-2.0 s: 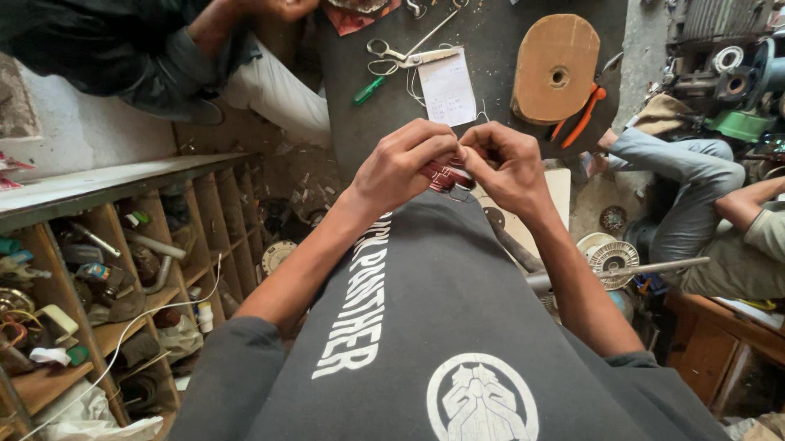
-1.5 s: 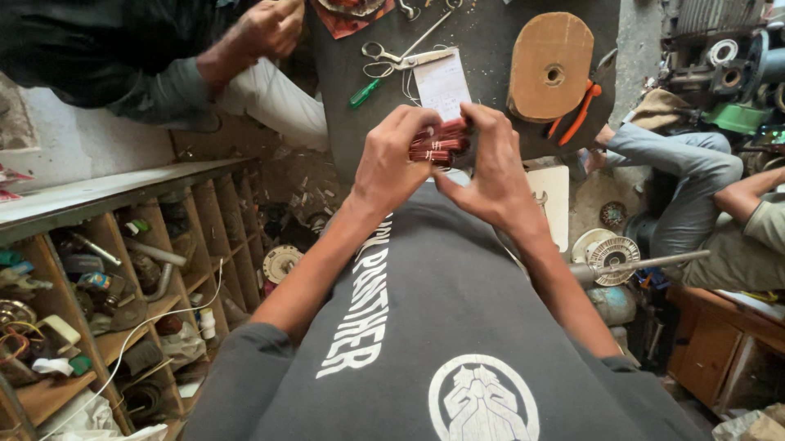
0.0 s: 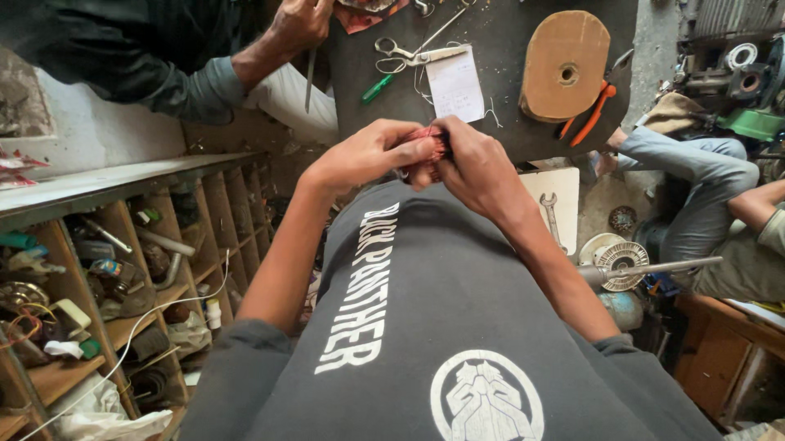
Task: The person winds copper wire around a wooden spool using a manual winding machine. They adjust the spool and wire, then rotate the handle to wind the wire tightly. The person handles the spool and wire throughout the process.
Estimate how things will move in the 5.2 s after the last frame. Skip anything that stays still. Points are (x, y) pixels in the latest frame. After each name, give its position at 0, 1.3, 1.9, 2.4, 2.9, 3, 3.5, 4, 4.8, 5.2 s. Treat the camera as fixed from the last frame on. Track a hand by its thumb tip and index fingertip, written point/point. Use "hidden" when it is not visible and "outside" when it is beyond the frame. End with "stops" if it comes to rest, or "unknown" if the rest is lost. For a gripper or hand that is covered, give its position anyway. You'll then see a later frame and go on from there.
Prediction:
copper wire coil: (428, 147) (436, 137) (443, 128) (439, 131) (435, 137) (435, 139) (439, 126) (441, 104) (452, 71) (436, 77)
left hand: (430, 147)/(431, 166) (436, 125)/(441, 134) (430, 112)/(433, 132) (440, 120)/(429, 134) (441, 131)/(439, 140) (441, 133)/(437, 142) (446, 122)/(433, 127) (443, 103)/(431, 91) (443, 53)/(441, 61) (429, 55)/(425, 69)
right hand: (439, 152)/(437, 132) (438, 155)/(436, 102) (455, 128)/(442, 83) (439, 140)/(440, 79) (426, 145)/(441, 107) (427, 140)/(440, 106) (442, 133)/(463, 93) (452, 114)/(486, 86) (440, 98)/(448, 68) (422, 94)/(427, 95)

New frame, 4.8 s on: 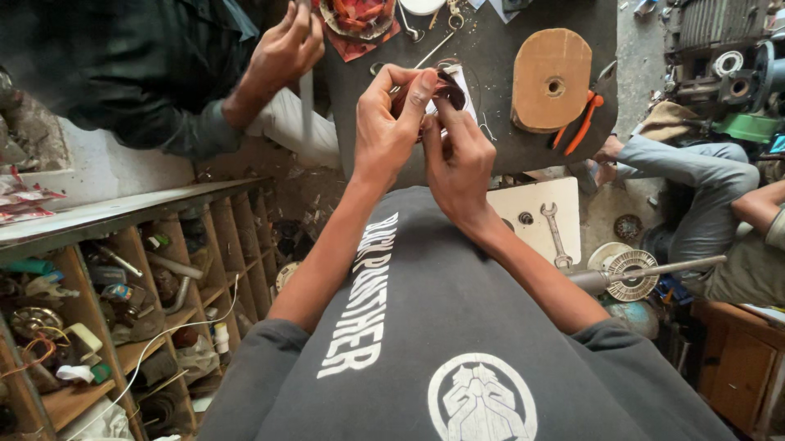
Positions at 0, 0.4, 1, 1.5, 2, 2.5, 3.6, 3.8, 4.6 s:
copper wire coil: (439, 93) (425, 99) (422, 118) (446, 165) (447, 141) (435, 127) (444, 168) (453, 198) (451, 174)
left hand: (428, 77)/(428, 85) (416, 80)/(414, 93) (434, 111)/(428, 113) (438, 152)/(438, 160) (439, 122)/(442, 109) (421, 97)/(421, 121) (460, 170)/(446, 173) (459, 205)/(463, 196) (459, 198)/(453, 177)
right hand: (429, 118)/(435, 90) (413, 115)/(418, 116) (449, 140)/(450, 139) (458, 118)/(457, 119) (462, 100)/(456, 105) (436, 148)/(438, 132) (467, 159)/(468, 157) (476, 185)/(476, 190) (460, 190)/(461, 155)

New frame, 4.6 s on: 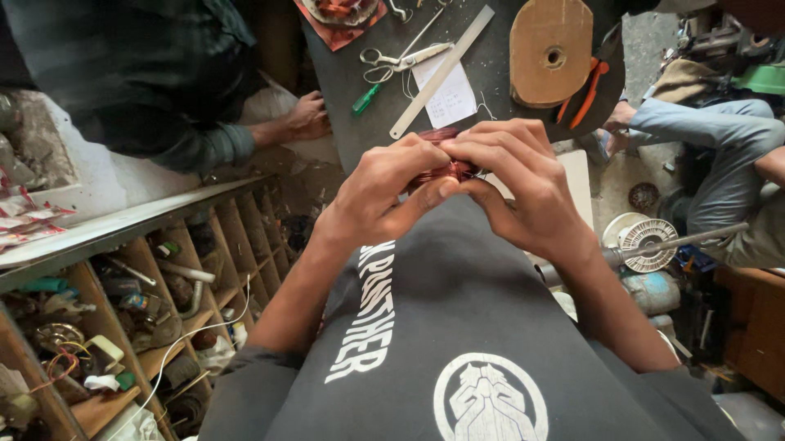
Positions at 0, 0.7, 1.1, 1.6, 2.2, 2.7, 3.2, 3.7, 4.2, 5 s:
copper wire coil: (444, 167) (438, 149) (425, 164) (416, 155) (431, 131) (421, 149) (475, 100) (564, 57) (470, 36) (452, 28)
left hand: (453, 192)/(446, 169) (445, 156)/(430, 125) (420, 123)/(410, 116) (427, 138)/(417, 126) (414, 107)/(416, 82) (412, 147)/(407, 122) (437, 139)/(437, 122) (456, 117)/(456, 111) (468, 115)/(467, 109) (541, 71)/(498, 52)
right hand: (455, 182)/(452, 146) (449, 185)/(439, 141) (432, 138)/(430, 110) (434, 152)/(430, 134) (445, 143)/(441, 132) (429, 146)/(438, 136) (482, 105)/(492, 102) (563, 74)/(579, 68) (476, 33)/(483, 40) (570, 52)/(583, 52)

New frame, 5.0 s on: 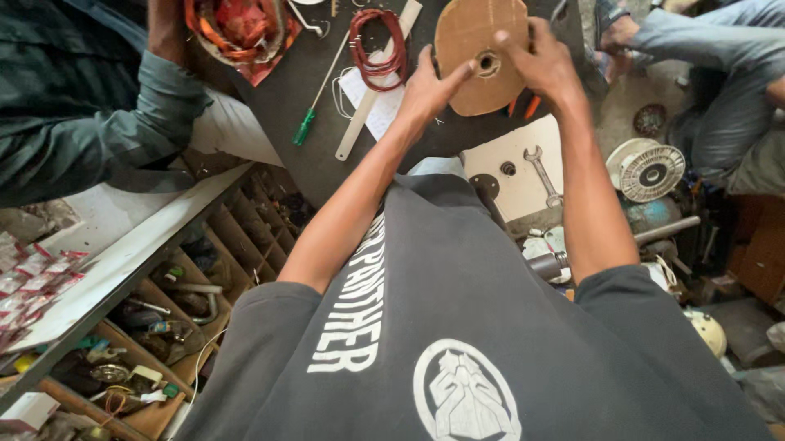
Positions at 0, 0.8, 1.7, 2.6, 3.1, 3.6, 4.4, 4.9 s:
wooden winding spool: (483, 54) (469, 62) (452, 326) (405, 287) (381, 287) (380, 271) (352, 302) (352, 317)
left hand: (471, 68)/(428, 44) (457, 69)/(450, 64) (412, 299)/(466, 235) (375, 280)/(401, 233) (354, 270)/(386, 240) (340, 255)/(390, 234) (325, 324)/(346, 265) (305, 344)/(317, 251)
right hand: (501, 37)/(523, 25) (490, 83)/(489, 72) (459, 296)/(537, 285) (410, 317)/(493, 258) (383, 332)/(454, 283) (353, 306)/(474, 321) (349, 363)/(449, 305) (368, 343)/(422, 258)

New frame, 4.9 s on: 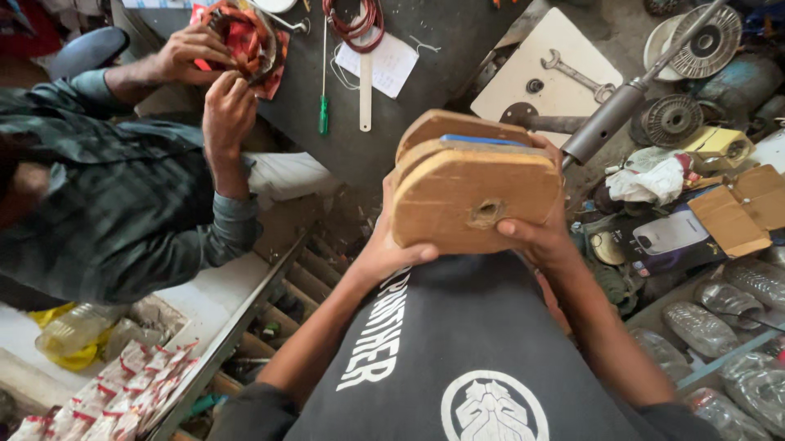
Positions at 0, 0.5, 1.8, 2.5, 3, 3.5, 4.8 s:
wooden winding spool: (475, 186) (447, 236) (497, 178) outside outside outside outside
left hand: (435, 250)/(419, 170) (407, 205)/(398, 197) (445, 202)/(478, 127) outside outside outside outside
right hand: (500, 223)/(529, 133) (480, 258)/(474, 176) (490, 227)/(539, 155) outside outside outside outside

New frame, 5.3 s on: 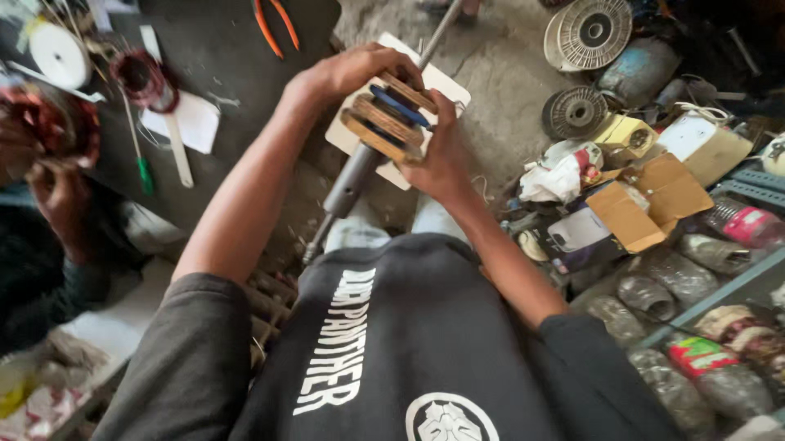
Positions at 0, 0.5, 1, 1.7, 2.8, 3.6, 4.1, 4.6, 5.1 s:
wooden winding spool: (391, 118) (409, 119) (411, 130) (407, 144) (390, 144) (396, 138) (403, 128) (398, 125) (400, 131)
metal nut with washer: (365, 145) (365, 145) (365, 145) (365, 145) hidden (442, 46) (416, 88) (420, 79) (468, 19)
left hand: (399, 74)/(414, 88) (414, 73)/(432, 87) (413, 82)/(423, 95) (395, 84)/(409, 89) (395, 88)/(410, 103) (400, 100)/(417, 108) (400, 78)/(402, 73) (412, 70)/(415, 84) (419, 81)/(416, 97)
right hand: (391, 153)/(437, 95) (445, 173)/(466, 110) (485, 161)/(494, 134) (279, 31)/(259, 17) (409, 143)/(415, 142) (447, 29)/(448, 45) (423, 91)/(422, 97) (430, 91)/(431, 90) (483, 31)/(476, 7)

